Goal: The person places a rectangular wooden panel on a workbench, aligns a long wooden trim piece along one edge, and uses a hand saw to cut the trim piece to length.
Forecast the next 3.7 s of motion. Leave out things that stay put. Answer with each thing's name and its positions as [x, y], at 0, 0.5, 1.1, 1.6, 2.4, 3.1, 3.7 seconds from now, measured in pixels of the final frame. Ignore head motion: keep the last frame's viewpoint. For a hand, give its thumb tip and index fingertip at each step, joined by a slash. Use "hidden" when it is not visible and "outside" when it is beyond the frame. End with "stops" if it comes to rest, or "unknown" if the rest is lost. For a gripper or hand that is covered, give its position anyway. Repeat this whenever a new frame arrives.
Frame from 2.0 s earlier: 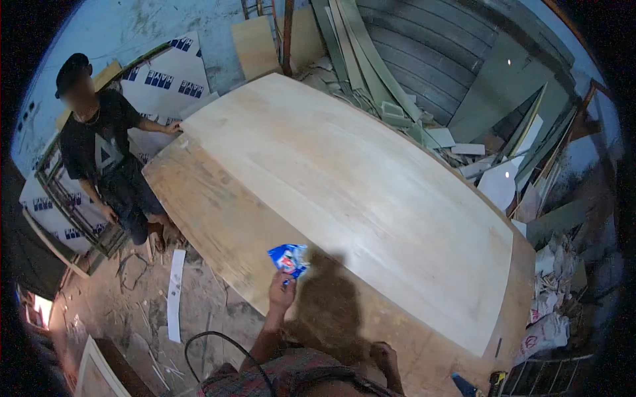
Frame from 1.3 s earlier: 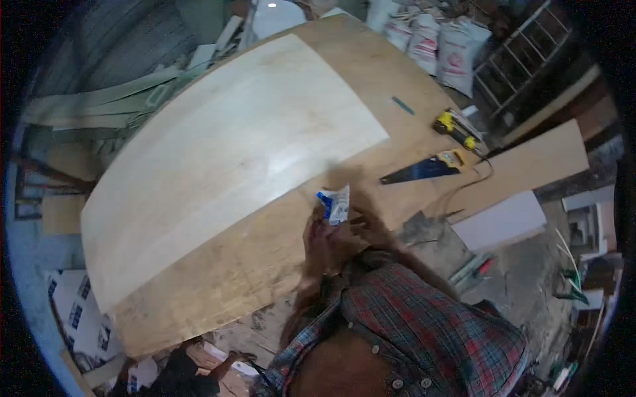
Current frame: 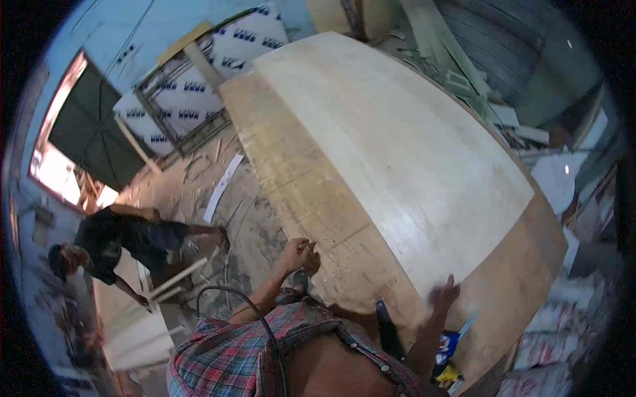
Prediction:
large pale rectangular plywood panel: [407, 149] [402, 138] [381, 147] [380, 151] [375, 142] [364, 148] [344, 138]
left hand: [308, 245]/[306, 236] [321, 254]/[322, 245] [360, 266]/[364, 274] [353, 279]/[342, 297] [333, 268]/[334, 287] [289, 262]/[297, 277] [237, 261]/[249, 248]
right hand: [451, 274]/[454, 274] [454, 280]/[453, 287] [419, 288]/[410, 296] [400, 292]/[389, 298] [431, 268]/[436, 265] [411, 267]/[403, 277] [399, 258]/[395, 278]

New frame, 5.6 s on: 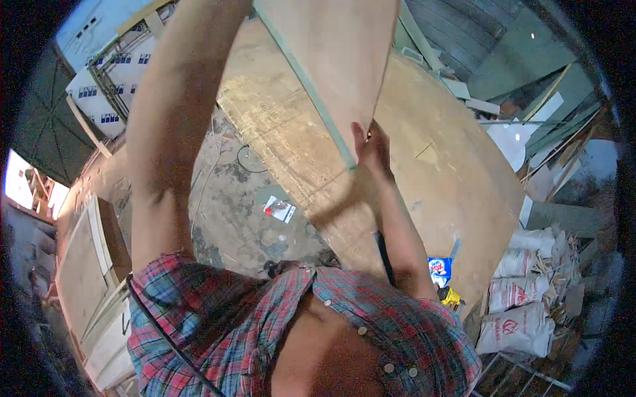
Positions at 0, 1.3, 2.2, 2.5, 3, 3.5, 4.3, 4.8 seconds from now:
large pale rectangular plywood panel: [338, 55] [358, 106] [339, 113] [340, 119] [340, 130] [253, 37] stops
right hand: [355, 125]/[360, 118] [416, 171]/[413, 178] [354, 225]/[357, 221] [347, 242]/[351, 243] [343, 248]/[352, 248] [343, 245]/[344, 242] [227, 225]/[224, 220] [211, 250]/[212, 247]

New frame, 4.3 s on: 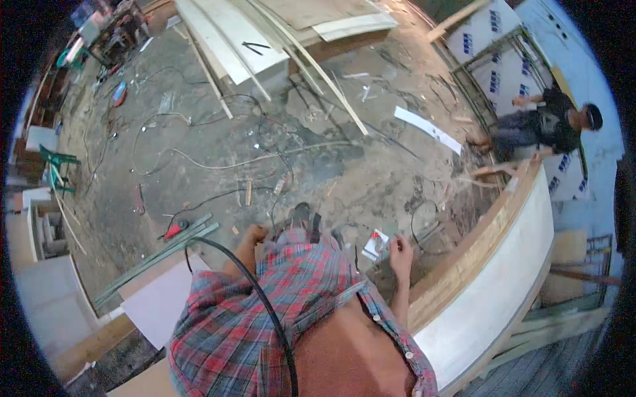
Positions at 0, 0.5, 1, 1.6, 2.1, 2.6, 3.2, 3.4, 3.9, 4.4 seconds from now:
long pale wooden trim strip: hidden hidden hidden hidden [247, 15] [247, 15] [247, 15] [261, 21] [253, 16] [252, 15]
long pale trim strip with green edge: [296, 62] [296, 62] [296, 62] [296, 62] [296, 62] [296, 62] [272, 56] [267, 54] [262, 45] [268, 33]
left hand: [263, 231]/[259, 234] [244, 220]/[246, 228] [254, 188]/[254, 193] [255, 151]/[254, 158] [244, 111]/[244, 118] [226, 102]/[226, 108] [272, 64]/[264, 66] [266, 57]/[256, 57] [258, 66]/[255, 69] [266, 83]/[264, 89]
right hand: [387, 238]/[391, 232] [352, 194]/[353, 193] [354, 133]/[354, 136] [348, 130]/[348, 133] [343, 99]/[345, 105] [302, 67]/[303, 73] [310, 105]/[312, 104] [304, 103]/[306, 98] [309, 107]/[309, 107] [310, 94]/[311, 99]

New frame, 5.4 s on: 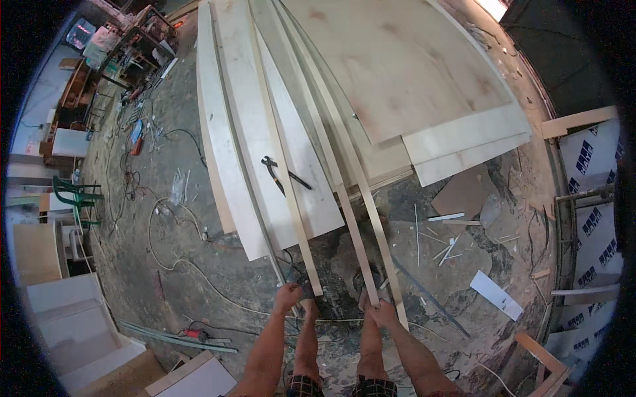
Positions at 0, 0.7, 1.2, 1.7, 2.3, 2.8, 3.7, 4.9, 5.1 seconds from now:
long green-backed wooden trim strip: [240, 154] [246, 156] [249, 158] [246, 159] [246, 166] [246, 166] [248, 168] [245, 165] [231, 167]
long pale wooden trim strip: [279, 154] [279, 154] [279, 154] [279, 154] [288, 170] [285, 166] [274, 156] stops
long pale trim strip with green edge: [328, 154] [340, 160] [349, 166] [345, 166] [342, 176] [339, 174] [345, 174] [348, 152] [348, 152]
left hand: [299, 287]/[298, 287] [312, 290]/[310, 290] [313, 289]/[309, 287] [313, 289]/[311, 290] [315, 289]/[312, 289] [315, 289]/[312, 290] [303, 286]/[301, 284] [309, 306]/[297, 305] [301, 317]/[292, 315]
right hand: [367, 304]/[375, 301] [377, 307]/[388, 303] [384, 306]/[393, 304] [382, 307]/[390, 306] [377, 309]/[388, 305] [374, 312]/[383, 309] [381, 310]/[391, 305] [358, 305]/[367, 294] [325, 323]/[327, 324]

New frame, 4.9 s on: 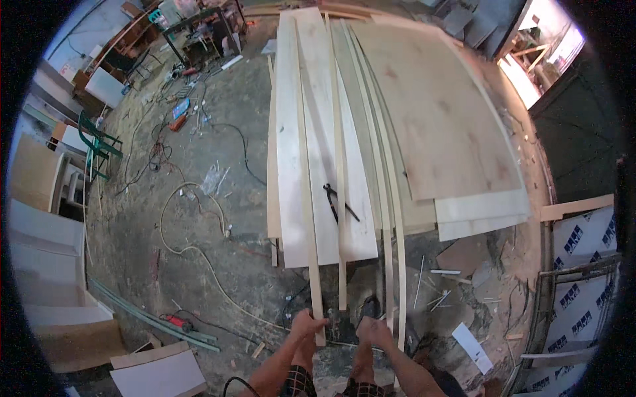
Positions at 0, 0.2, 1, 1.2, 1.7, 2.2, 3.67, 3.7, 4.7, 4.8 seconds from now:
long green-backed wooden trim strip: [305, 184] [298, 181] [344, 187] [369, 213] [386, 239] [381, 292] [364, 348] [366, 348] [367, 351] [364, 355]
left hand: [330, 318]/[314, 317] [326, 325]/[313, 323] [377, 333]/[373, 329] [397, 342]/[390, 340] [409, 312]/[422, 296] [390, 321]/[404, 310] [351, 375]/[360, 362] [354, 373]/[362, 361] [366, 346]/[372, 334] [364, 345]/[368, 332]
right hand: [365, 327]/[372, 319] [338, 336]/[336, 338] [375, 358]/[370, 359] [404, 371]/[392, 376] [428, 383]/[406, 388] outside outside outside outside outside

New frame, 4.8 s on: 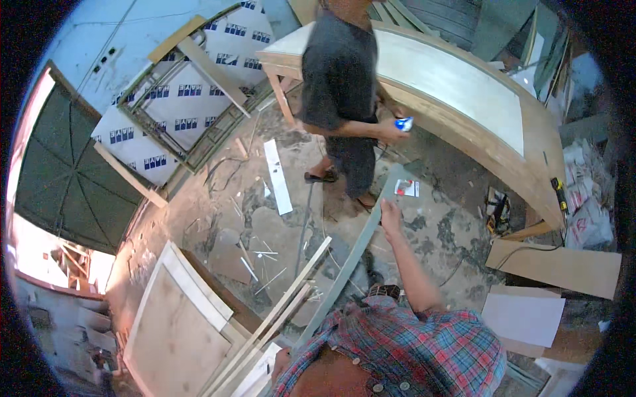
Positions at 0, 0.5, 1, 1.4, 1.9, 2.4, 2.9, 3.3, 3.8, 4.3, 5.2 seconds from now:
long green-backed wooden trim strip: [318, 316] [322, 311] [320, 304] [314, 311] [316, 252] [348, 182] [330, 187] [300, 137] [273, 107] [258, 73] [256, 65]
left hand: [299, 346]/[295, 345] [301, 352]/[297, 351] [297, 350]/[293, 349] [301, 335]/[296, 335] [306, 282]/[300, 286] [336, 213]/[327, 223] [327, 184]/[320, 192] [290, 153]/[282, 162] [260, 124]/[253, 130] [246, 87]/[245, 96] [246, 79]/[246, 80]
right hand: [382, 198]/[379, 203] [371, 199]/[371, 207] [360, 194]/[362, 200] [378, 177]/[380, 182] [384, 131]/[387, 137] [393, 86]/[393, 95] [379, 87]/[379, 92] [346, 64]/[346, 71] [321, 54]/[315, 59] [296, 36]/[293, 40] [290, 30]/[298, 30]

